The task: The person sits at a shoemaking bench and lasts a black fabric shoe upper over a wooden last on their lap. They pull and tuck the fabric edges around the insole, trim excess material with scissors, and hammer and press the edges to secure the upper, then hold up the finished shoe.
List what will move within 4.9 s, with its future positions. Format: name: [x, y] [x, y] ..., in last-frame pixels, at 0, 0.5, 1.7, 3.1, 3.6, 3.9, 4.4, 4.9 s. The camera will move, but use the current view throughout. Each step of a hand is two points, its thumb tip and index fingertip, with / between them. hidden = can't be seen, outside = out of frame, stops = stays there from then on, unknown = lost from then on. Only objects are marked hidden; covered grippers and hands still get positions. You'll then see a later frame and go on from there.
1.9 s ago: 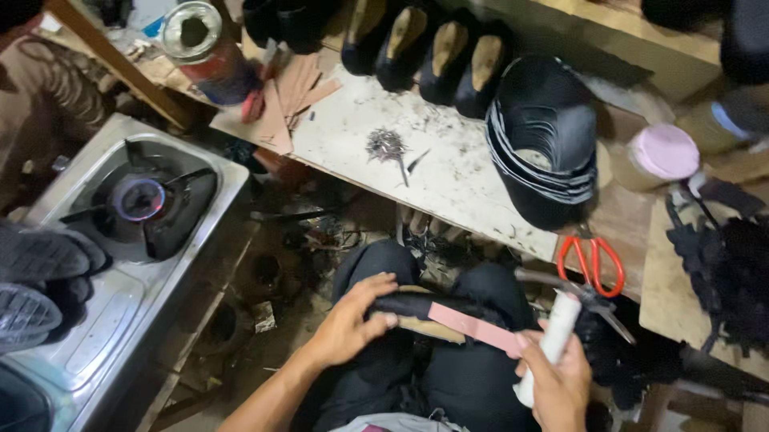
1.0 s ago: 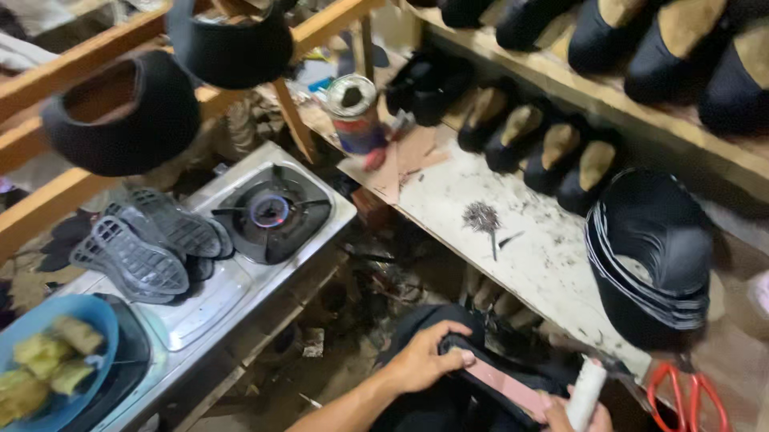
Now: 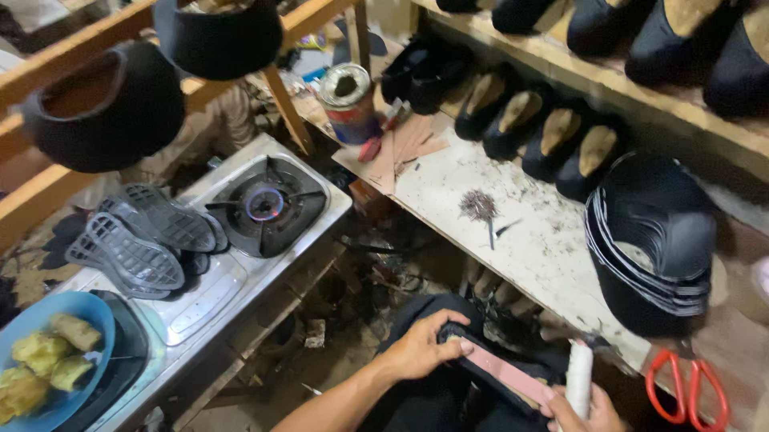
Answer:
black pointed shoe on a wooden last: [502, 372] [502, 382] [517, 385] [498, 359] [508, 351] [529, 332] [572, 370] [539, 390]
pink strip: [507, 373] [499, 381] [510, 384] [498, 358] [509, 353] [496, 316] hidden hidden
hammer with white handle: [580, 374] [575, 394] outside [563, 358] [552, 237] [575, 263] stops
left hand: [465, 348]/[465, 324] [454, 341]/[463, 333] [470, 355]/[468, 330] [458, 324]/[460, 304] [454, 315]/[457, 298] [436, 301]/[443, 294] [482, 323]/[504, 303] [533, 362]/[534, 341]
right hand: [551, 388]/[564, 379] [553, 408]/[562, 397] outside [544, 351]/[561, 321] [555, 264]/[568, 231] [637, 304]/[669, 274] [544, 402]/[587, 356] outside/[595, 400]

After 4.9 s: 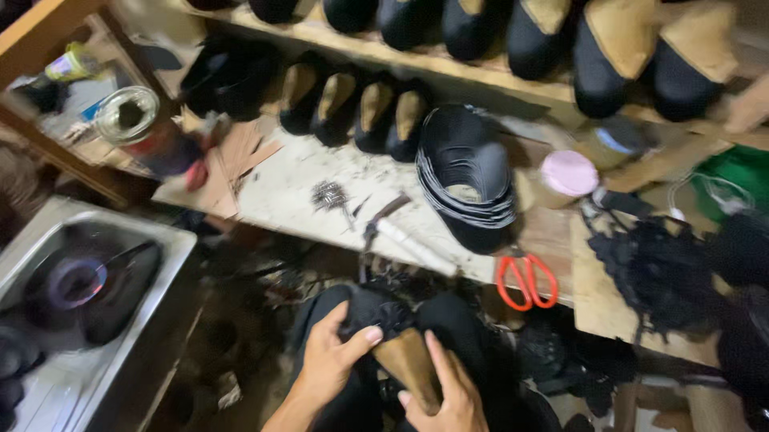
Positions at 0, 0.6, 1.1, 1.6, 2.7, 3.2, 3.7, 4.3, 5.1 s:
black pointed shoe on a wooden last: [394, 346] [420, 301] [377, 281] [382, 256] hidden hidden hidden hidden hidden
wooden shoe last marked 191: hidden hidden hidden hidden hidden hidden outside [283, 270] outside
left hand: [377, 332]/[378, 315] [399, 361]/[386, 301] [395, 353]/[369, 294] [392, 338]/[365, 273] outside unknown
right hand: [410, 399]/[434, 331] [425, 359]/[448, 312] [397, 353]/[398, 324] [434, 360]/[437, 338] unknown

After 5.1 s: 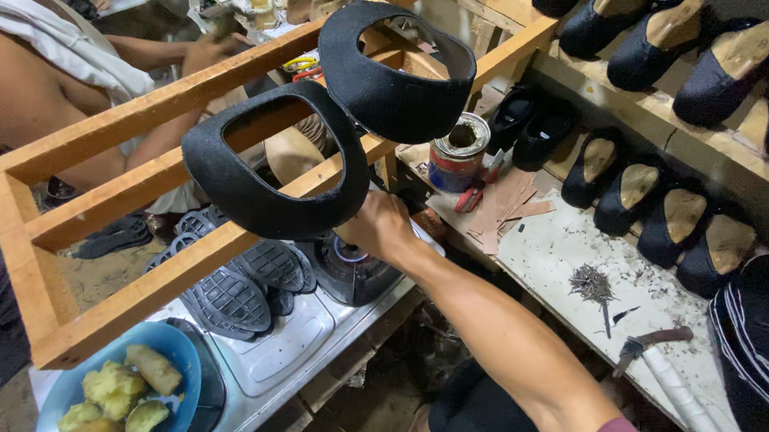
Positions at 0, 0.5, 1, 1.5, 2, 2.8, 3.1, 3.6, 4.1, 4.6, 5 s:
wooden shoe last marked 191: [300, 162] [532, 376] outside outside outside outside outside outside outside outside outside
black fabric shoe upper: [747, 324] [747, 324] [747, 324] [747, 324] [747, 324] [747, 324] [747, 324] [747, 324] outside outside [650, 406]
right hand: [347, 211]/[351, 210] [537, 372]/[541, 358] outside outside outside outside outside outside outside outside outside

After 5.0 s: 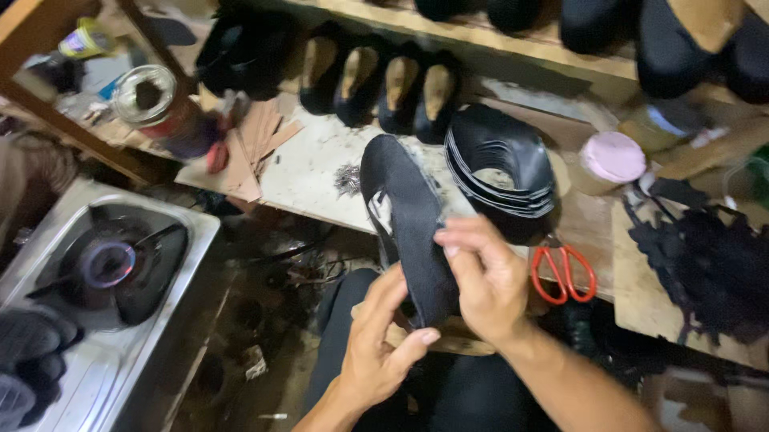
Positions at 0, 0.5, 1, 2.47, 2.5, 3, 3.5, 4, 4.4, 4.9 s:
wooden shoe last marked 191: [447, 340] [404, 327] [403, 331] [450, 360] [451, 360] [442, 349] [439, 342] [438, 346] [432, 381] [443, 365]
black fabric shoe upper: [411, 228] [53, 244] [104, 265] [420, 347] [420, 347] [422, 338] [421, 338] [422, 340] [422, 358] [427, 347]
left hand: [419, 328]/[408, 287] [162, 312]/[150, 301] [176, 322]/[160, 312] [356, 344]/[360, 332] [356, 349]/[360, 331] [347, 327]/[347, 328] [343, 320]/[343, 321] [338, 327]/[336, 327] [321, 349]/[320, 351] [333, 338]/[333, 338]
right hand: [455, 239]/[445, 229] [452, 306]/[446, 291] [446, 342]/[442, 324] [507, 392]/[511, 369] [507, 390]/[512, 362] [500, 389]/[507, 362] [499, 377]/[502, 351] [505, 380]/[501, 352] [506, 429]/[511, 379] [514, 393]/[510, 354]

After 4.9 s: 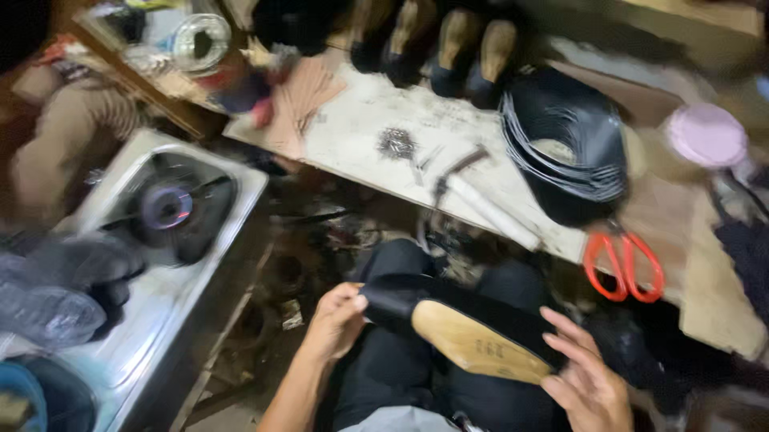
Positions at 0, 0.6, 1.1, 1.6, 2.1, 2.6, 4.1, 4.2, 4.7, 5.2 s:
wooden shoe last marked 191: [469, 342] [480, 317] [456, 319] [454, 309] [454, 309] [448, 314] [462, 336] [462, 332] [458, 328] [464, 324]
black fabric shoe upper: [454, 322] [465, 300] [584, 202] [569, 136] stops
black fabric shoe upper: outside outside outside outside outside [315, 337] [454, 331] [454, 327] [454, 321] [457, 319]
left hand: [358, 300]/[359, 300] [380, 285]/[375, 283] [386, 323]/[382, 297] [36, 270]/outside outside [384, 387]/[363, 372] [369, 308]/[370, 309] [370, 306]/[371, 307] [374, 296]/[374, 298] [372, 301]/[372, 291]
right hand: [545, 382]/[545, 340] [559, 328]/[548, 301] [745, 265]/[768, 220] [561, 203]/[566, 168] [521, 254]/[517, 228] [430, 386]/[425, 346] [550, 380]/[548, 347] [552, 377]/[548, 345] [540, 370]/[545, 340] [537, 367]/[543, 336]

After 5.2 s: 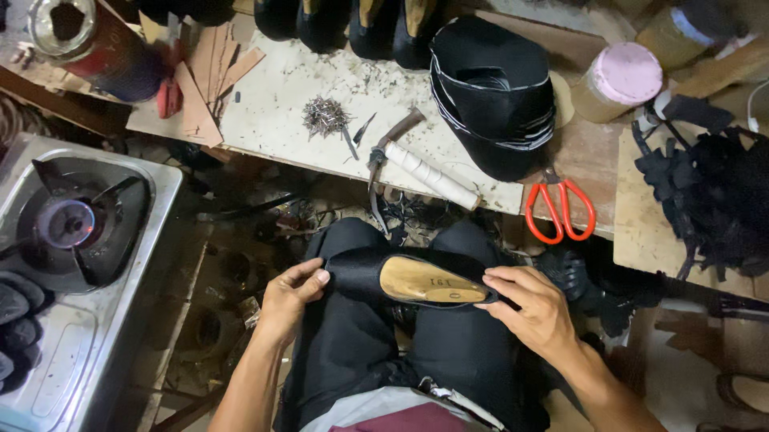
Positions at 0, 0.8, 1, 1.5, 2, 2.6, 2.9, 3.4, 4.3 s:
wooden shoe last marked 191: [421, 282] [419, 282] [422, 287] [404, 303] [406, 302] [424, 288] [438, 284] [436, 287] [363, 305]
black fabric shoe upper: [408, 277] [408, 279] [409, 282] [406, 304] [406, 304] [411, 293] [412, 297] [416, 329] [349, 311]
left hand: [326, 276]/[325, 266] [333, 272]/[330, 275] [326, 273]/[323, 278] [304, 292]/[305, 296] [306, 293]/[307, 297] [317, 289]/[316, 294] [333, 300]/[332, 304] [369, 351]/[358, 326] [322, 265]/[329, 252]
right hand: [486, 308]/[488, 279] [488, 308]/[486, 279] [495, 311]/[490, 282] [496, 332]/[489, 293] [494, 331]/[489, 297] [500, 301]/[499, 273] [434, 339]/[446, 315] [415, 346]/[424, 317] [426, 363]/[431, 325]

